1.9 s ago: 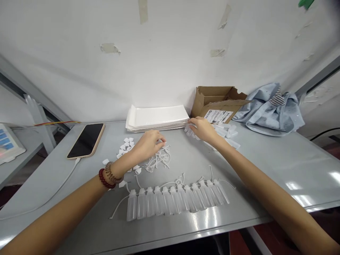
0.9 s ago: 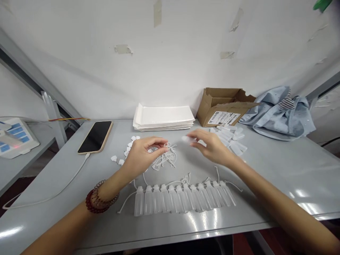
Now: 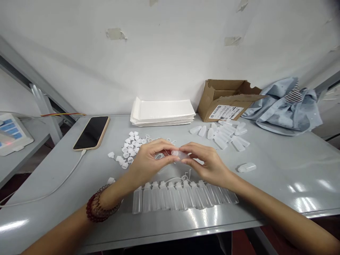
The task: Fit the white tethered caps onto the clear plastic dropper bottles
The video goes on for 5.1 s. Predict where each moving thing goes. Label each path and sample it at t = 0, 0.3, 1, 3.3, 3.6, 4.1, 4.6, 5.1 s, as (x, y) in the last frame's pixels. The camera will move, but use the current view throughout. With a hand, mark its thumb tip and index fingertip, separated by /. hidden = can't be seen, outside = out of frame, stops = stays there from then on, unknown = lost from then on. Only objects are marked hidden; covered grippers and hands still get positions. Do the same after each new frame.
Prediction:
clear plastic dropper bottle: (181, 154) (183, 152) (180, 151) hidden (120, 183) (118, 205) (127, 203) (128, 204)
white tethered cap: (173, 152) (177, 150) (174, 145) hidden (120, 171) (122, 190) (130, 188) hidden
left hand: (181, 157)/(181, 151) (181, 157)/(180, 144) (170, 143)/(172, 130) unknown
right hand: (183, 158)/(177, 153) (185, 157)/(179, 150) (183, 159)/(183, 144) (185, 155)/(184, 143) (187, 152)/(187, 141) (187, 152)/(187, 141) (190, 147)/(190, 137) (216, 143)/(212, 139)

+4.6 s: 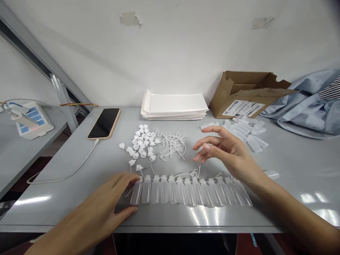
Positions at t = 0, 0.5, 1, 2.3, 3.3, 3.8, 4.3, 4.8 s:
clear plastic dropper bottle: (271, 175) (271, 175) (271, 175) (271, 175) (271, 175) (271, 175) (235, 142) (194, 150)
white tethered cap: hidden hidden hidden hidden hidden (174, 142) (173, 135) (185, 144)
left hand: (134, 203)/(139, 182) (152, 175)/(154, 167) (197, 179)/(197, 182) (187, 178)/(191, 188) (171, 149)/(179, 146) (173, 143)/(175, 147) (177, 135)/(175, 139) (187, 147)/(188, 144)
right hand: (204, 143)/(204, 133) (233, 140)/(228, 136) (202, 211)/(209, 202) (199, 208)/(199, 183) (236, 132)/(235, 132) (270, 166)/(259, 160) (232, 147)/(230, 146) (192, 156)/(188, 149)

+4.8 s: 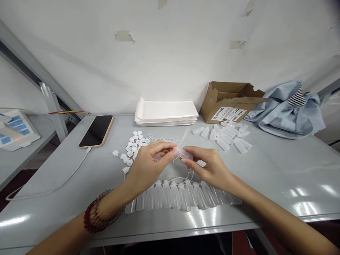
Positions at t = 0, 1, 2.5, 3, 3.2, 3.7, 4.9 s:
clear plastic dropper bottle: (185, 154) (182, 172) (123, 199) stops
clear plastic dropper bottle: (205, 132) (205, 132) (205, 132) (205, 132) (205, 132) hidden (184, 150)
white tethered cap: (177, 149) (177, 161) (126, 185) (126, 185) (126, 185) (126, 185) hidden
white tethered cap: hidden hidden hidden hidden (164, 159) (162, 148) (171, 147)
left hand: (179, 151)/(180, 148) (181, 165)/(182, 165) (120, 167)/(126, 167) (158, 163)/(158, 169) (164, 159)/(161, 164) (163, 148)/(158, 153) (170, 150)/(169, 145)
right hand: (183, 160)/(180, 153) (184, 171)/(173, 183) (206, 137)/(201, 134) (219, 128)/(220, 129) (220, 130)/(217, 131) (202, 133)/(192, 131) (191, 155)/(193, 155)

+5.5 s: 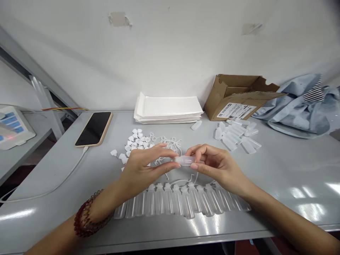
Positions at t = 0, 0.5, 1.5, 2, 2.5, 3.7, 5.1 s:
clear plastic dropper bottle: (185, 161) (184, 169) (189, 165) (187, 178) (168, 167) (110, 208) (110, 208)
clear plastic dropper bottle: (197, 125) (197, 125) (197, 125) (197, 125) (197, 125) (197, 125) (189, 145)
white tethered cap: (177, 160) (179, 168) (183, 160) (187, 166) (168, 151) (116, 192) (116, 192)
left hand: (177, 164)/(178, 158) (182, 174)/(183, 168) (188, 177)/(186, 156) (181, 174)/(187, 160) (165, 172)/(171, 153) (106, 207)/(122, 176) (173, 152)/(174, 147)
right hand: (192, 165)/(198, 166) (189, 172)/(196, 173) (195, 164)/(198, 165) (191, 171)/(196, 170) (196, 167)/(191, 151) (214, 138)/(213, 133) (191, 149)/(190, 142)

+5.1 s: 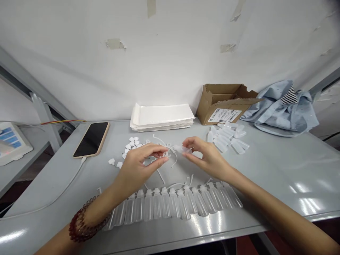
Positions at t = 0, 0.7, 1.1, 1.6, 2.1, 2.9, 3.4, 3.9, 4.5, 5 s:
clear plastic dropper bottle: (182, 149) (177, 163) (174, 166) (177, 168) (177, 170) (98, 210) (102, 214) stops
white tethered cap: (168, 151) (171, 154) (173, 156) (175, 156) (176, 157) (105, 194) (109, 198) stops
left hand: (167, 157)/(168, 152) (175, 169)/(168, 144) (178, 175)/(175, 158) (178, 179)/(178, 158) (175, 176)/(179, 156) (91, 216)/(110, 192) (94, 223)/(114, 197) (103, 211)/(121, 183) (148, 163)/(156, 167) (157, 157)/(154, 162)
right hand: (184, 153)/(184, 147) (181, 163)/(187, 165) (180, 168)/(180, 157) (182, 166)/(182, 159) (181, 167)/(185, 160) (185, 158)/(185, 149) (186, 156)/(186, 149) (201, 139)/(201, 133) (217, 131)/(214, 131) (207, 137)/(207, 136)

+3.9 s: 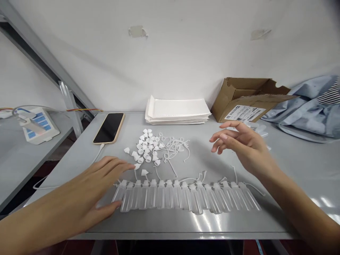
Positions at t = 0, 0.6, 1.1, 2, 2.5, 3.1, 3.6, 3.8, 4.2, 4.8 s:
clear plastic dropper bottle: (229, 134) (229, 134) (225, 132) (216, 154) (210, 155) (215, 164) (214, 162) (212, 163) (185, 167) (106, 196)
white tethered cap: hidden hidden (169, 149) (201, 150) (196, 149) (203, 155) (204, 149) (204, 150) (183, 153) (112, 182)
left hand: (120, 195)/(136, 171) (161, 155)/(168, 160) (171, 150)/(167, 154) (203, 153)/(200, 151) (202, 159)/(195, 146) (200, 160)/(207, 154) (206, 165)/(212, 150) (208, 173)/(212, 148) (179, 173)/(187, 154) (103, 201)/(118, 182)
right hand: (222, 135)/(221, 129) (235, 129)/(231, 130) (222, 135)/(222, 134) (207, 160)/(203, 150) (208, 160)/(198, 158) (209, 163)/(196, 164) (212, 163)/(199, 165) (210, 164)/(198, 164) (207, 169)/(195, 162) (207, 160)/(199, 156)

